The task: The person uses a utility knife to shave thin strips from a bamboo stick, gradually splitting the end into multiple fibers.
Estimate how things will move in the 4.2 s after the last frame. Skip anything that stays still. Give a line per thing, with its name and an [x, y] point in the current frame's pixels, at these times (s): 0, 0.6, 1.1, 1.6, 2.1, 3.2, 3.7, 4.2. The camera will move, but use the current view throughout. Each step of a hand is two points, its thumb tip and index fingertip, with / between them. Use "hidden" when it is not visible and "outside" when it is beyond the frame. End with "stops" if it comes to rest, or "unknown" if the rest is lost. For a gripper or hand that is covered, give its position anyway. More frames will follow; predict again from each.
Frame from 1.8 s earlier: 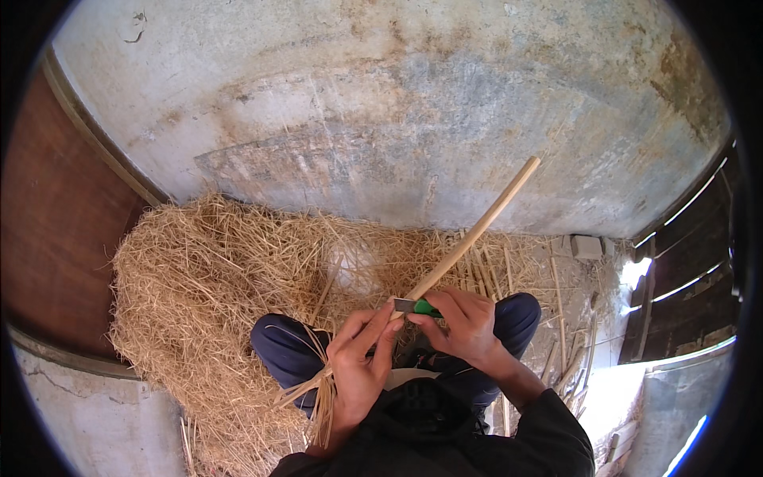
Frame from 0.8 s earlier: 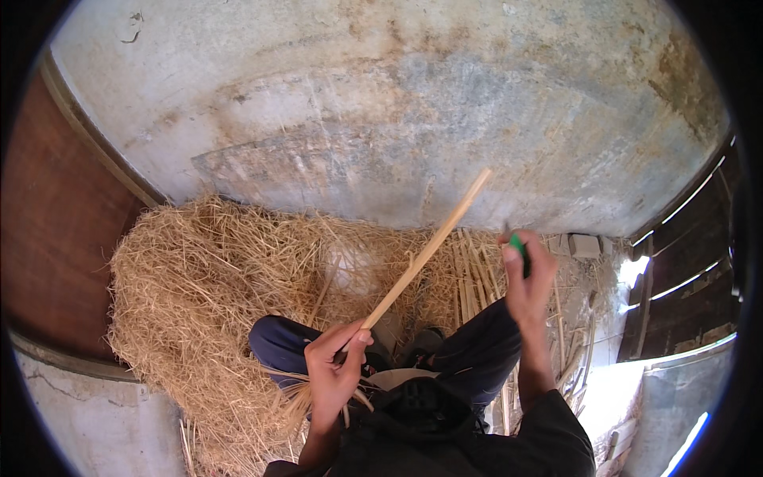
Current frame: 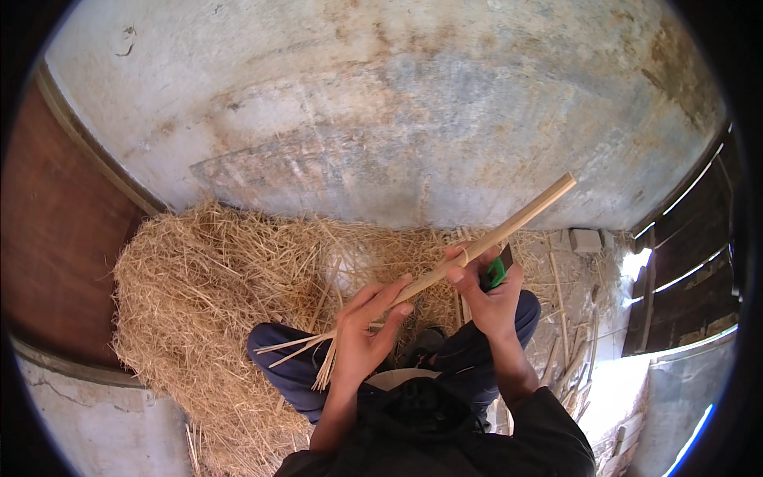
bamboo stick with frayed end: [434, 275] [445, 280] [434, 260] [428, 271] [427, 262] [442, 261] [450, 244] [451, 243]
green utility knife: [495, 273] [480, 298] [455, 279] [455, 281] [463, 271] [457, 285] [444, 304] [435, 314]
left hand: [407, 306]/[406, 276] [428, 311]/[428, 277] [416, 294]/[417, 247] [406, 305]/[410, 267] [397, 302]/[401, 279] [409, 318]/[412, 280] [414, 324]/[414, 269] [415, 329]/[414, 271]
right hand: [440, 272]/[447, 251] [450, 314]/[458, 276] [427, 290]/[449, 264] [431, 289]/[447, 265] [434, 281]/[448, 258] [428, 298]/[442, 272] [415, 315]/[431, 287] [413, 324]/[428, 296]

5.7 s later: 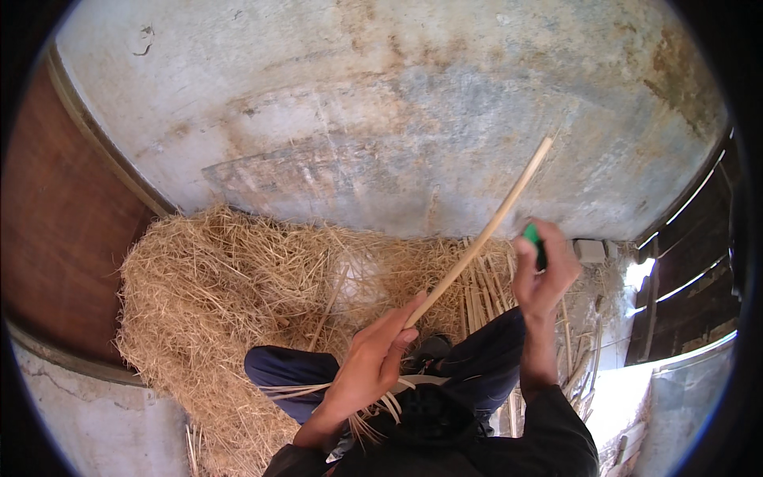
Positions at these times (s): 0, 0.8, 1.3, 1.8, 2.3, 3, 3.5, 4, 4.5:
bamboo stick with frayed end: [451, 275] [439, 258] [437, 273] [414, 271] [437, 272] [429, 283] [425, 288] [390, 307] [422, 325]
green utility knife: [534, 240] [466, 298] [486, 291] [527, 253] [464, 298] [457, 290] [462, 287] [563, 215] [534, 300]
left hand: [413, 331]/[417, 299] [405, 315]/[405, 275] [406, 306]/[406, 271] [396, 302]/[393, 271] [409, 304]/[409, 274] [411, 313]/[408, 284] [410, 312]/[407, 290] [376, 328]/[373, 311] [414, 337]/[415, 313]
right hand: [506, 238]/[520, 223] [440, 303]/[456, 283] [437, 288]/[454, 264] [498, 242]/[500, 235] [442, 307]/[455, 283] [434, 298]/[451, 274] [442, 291]/[457, 272] [560, 208]/[556, 208] [508, 292]/[502, 264]

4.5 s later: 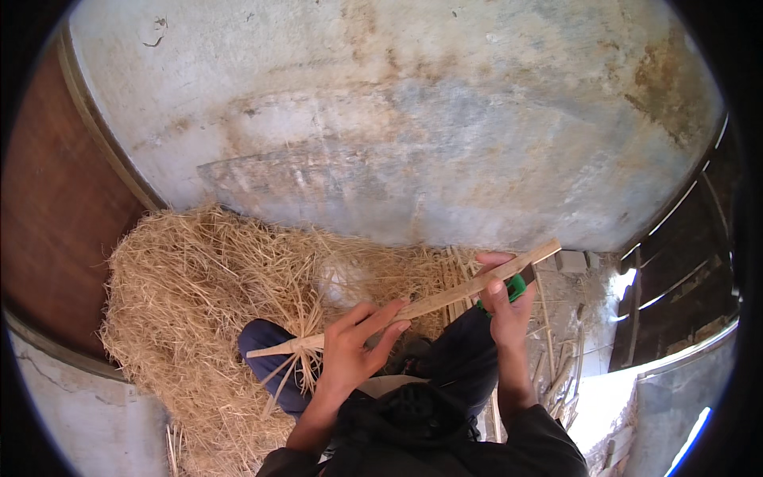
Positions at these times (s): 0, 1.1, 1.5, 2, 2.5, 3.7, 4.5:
bamboo stick with frayed end: [408, 311] [348, 313] [326, 297] [357, 307] [374, 293] [382, 297] [382, 297]
green utility knife: [513, 287] [461, 232] [438, 236] [453, 245] [474, 236] [424, 278] [430, 271]
left hand: [400, 325]/[401, 300] [315, 350]/[317, 337] [283, 338]/[286, 320] [332, 337]/[326, 330] [395, 289]/[393, 280] [391, 288]/[392, 280] [383, 291]/[386, 287]
right hand: [488, 279]/[483, 257] [439, 225]/[427, 237] [406, 243]/[400, 240] [428, 258]/[422, 255] [449, 244]/[440, 243] [407, 285]/[423, 272] [425, 266]/[440, 256]

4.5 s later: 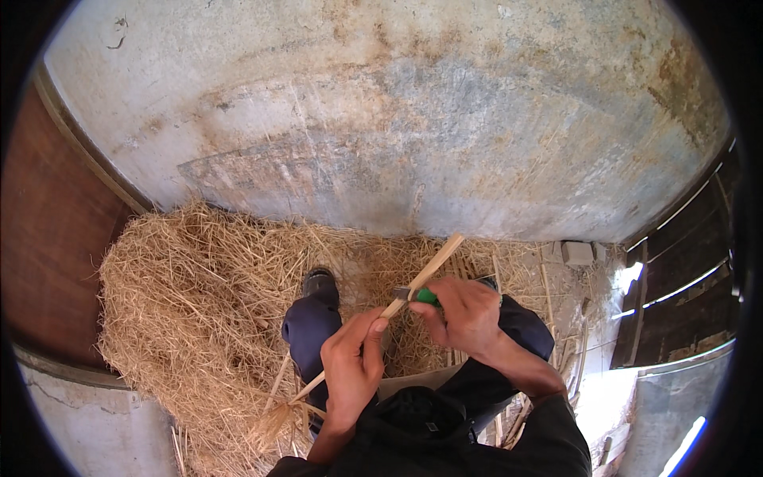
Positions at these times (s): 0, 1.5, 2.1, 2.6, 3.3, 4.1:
bamboo stick with frayed end: [372, 327] [358, 330] [370, 327] [368, 326] [321, 332] [362, 331]
green utility knife: [428, 297] [467, 247] [415, 303] [418, 298] [547, 194] [464, 271]
left hand: [373, 320]/[377, 314] [366, 324]/[367, 310] [381, 321]/[378, 303] [382, 322]/[379, 302] [330, 335]/[326, 320] [376, 331]/[370, 314]
right hand: [421, 291]/[439, 279] [453, 254]/[465, 250] [398, 312]/[414, 299] [400, 306]/[419, 295] [528, 197]/[528, 205] [432, 276]/[427, 265]

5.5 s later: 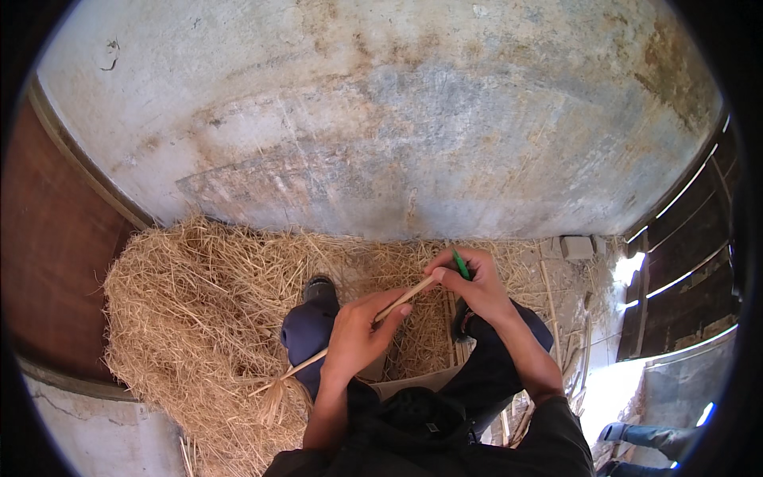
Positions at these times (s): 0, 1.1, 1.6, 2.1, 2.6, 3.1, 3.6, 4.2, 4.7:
bamboo stick with frayed end: [361, 328] [382, 288] [383, 279] [377, 308] [364, 322] [382, 319] stops
green utility knife: [463, 267] [533, 225] [519, 230] [501, 245] [476, 264] [432, 295] stops
left hand: [405, 308]/[403, 293] [308, 338]/[302, 319] [385, 313]/[377, 276] [388, 310]/[388, 293] [377, 321]/[375, 302] [391, 320]/[390, 296] stops
right hand: [435, 271]/[427, 271] [517, 209]/[508, 215] [502, 216]/[490, 223] [492, 239]/[474, 236] [455, 271]/[474, 250] [411, 306]/[433, 287] stops

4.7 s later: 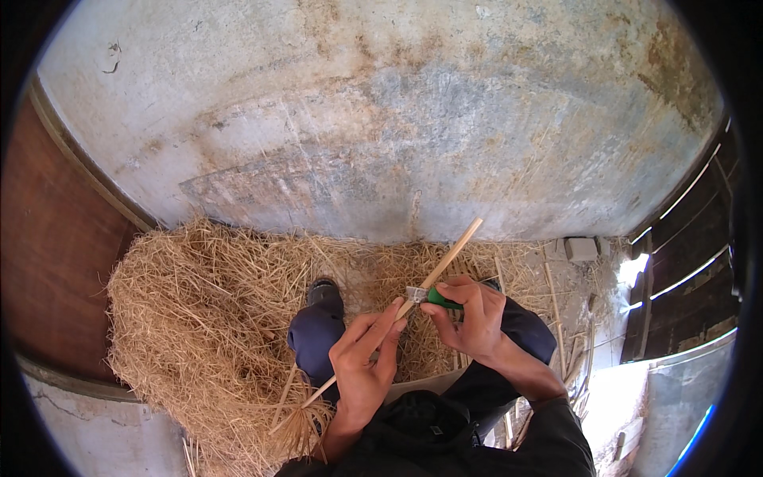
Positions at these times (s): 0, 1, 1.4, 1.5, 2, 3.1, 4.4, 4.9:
bamboo stick with frayed end: [389, 322] [388, 321] [389, 321] [389, 321] [387, 322] [364, 333] [387, 333] [374, 340]
green utility knife: [439, 297] [439, 296] [442, 296] [442, 296] [445, 291] [448, 284] [450, 291] [503, 246]
left hand: [397, 324]/[397, 299] [399, 323]/[397, 300] [398, 324]/[396, 301] [399, 324]/[397, 301] [396, 325]/[394, 302] [377, 332]/[375, 310] [397, 333]/[397, 309] [380, 343]/[380, 322]
right hand: [419, 306]/[441, 291] [421, 303]/[443, 291] [421, 302]/[445, 289] [421, 302]/[446, 290] [426, 298]/[451, 285] [427, 294]/[442, 280] [429, 297]/[447, 287] [498, 236]/[503, 234]

